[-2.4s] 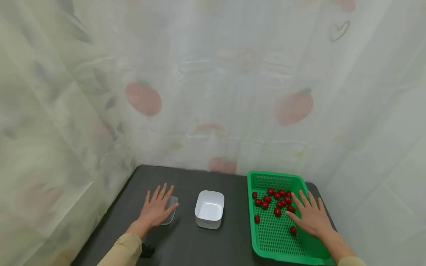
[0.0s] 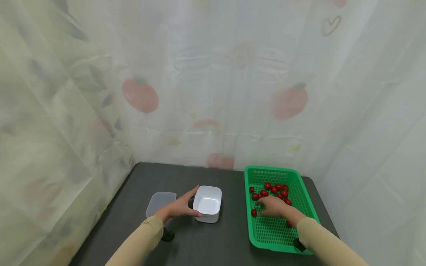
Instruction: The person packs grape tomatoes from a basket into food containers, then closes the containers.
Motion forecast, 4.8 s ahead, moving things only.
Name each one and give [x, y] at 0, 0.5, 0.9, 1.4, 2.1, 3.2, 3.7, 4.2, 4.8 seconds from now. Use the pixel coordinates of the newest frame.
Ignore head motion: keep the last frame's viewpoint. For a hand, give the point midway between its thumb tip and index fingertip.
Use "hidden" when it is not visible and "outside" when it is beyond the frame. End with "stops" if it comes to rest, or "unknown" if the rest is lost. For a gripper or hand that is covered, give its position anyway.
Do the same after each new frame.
red grape tomato: [254, 213] [254, 213] [254, 212] [254, 213] [254, 214] [242, 185] [229, 187] [218, 190] [209, 195]
right hand: [254, 212] [250, 210] [250, 212] [250, 214] [252, 214] [238, 186] [224, 188] [213, 192] [203, 198]

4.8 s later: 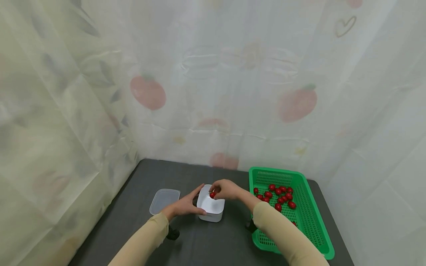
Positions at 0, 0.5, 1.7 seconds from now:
red grape tomato: [212, 194] [210, 199] [205, 201]
right hand: [207, 197] [205, 201] [217, 192]

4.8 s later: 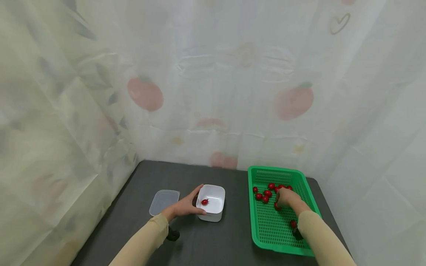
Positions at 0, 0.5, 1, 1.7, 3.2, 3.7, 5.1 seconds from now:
red grape tomato: [277, 206] [276, 208] [276, 208] [275, 209] [238, 188] [224, 188] [212, 202]
right hand: [274, 205] [273, 206] [273, 207] [272, 208] [234, 187] [219, 188] [206, 203]

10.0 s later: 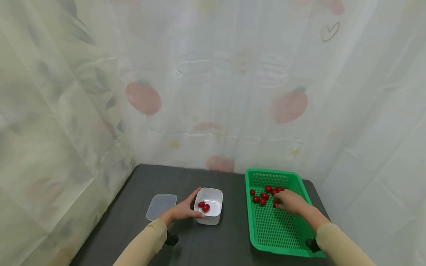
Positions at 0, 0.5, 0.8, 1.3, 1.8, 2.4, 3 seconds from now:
red grape tomato: [276, 205] [262, 194] [253, 191] [238, 190] [226, 192] [216, 196] [213, 201]
right hand: [271, 208] [258, 196] [249, 193] [233, 192] [221, 194] [210, 198] [208, 204]

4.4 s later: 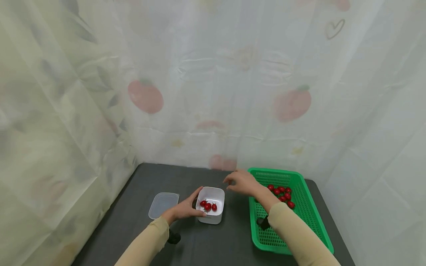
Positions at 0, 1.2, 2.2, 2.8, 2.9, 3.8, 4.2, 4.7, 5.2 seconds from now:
red grape tomato: hidden [265, 201] [264, 206] [264, 208] [265, 208] [264, 201] [263, 194] [254, 188] [239, 191]
right hand: [221, 188] [260, 197] [261, 206] [261, 209] [262, 209] [260, 202] [259, 196] [250, 190] [233, 192]

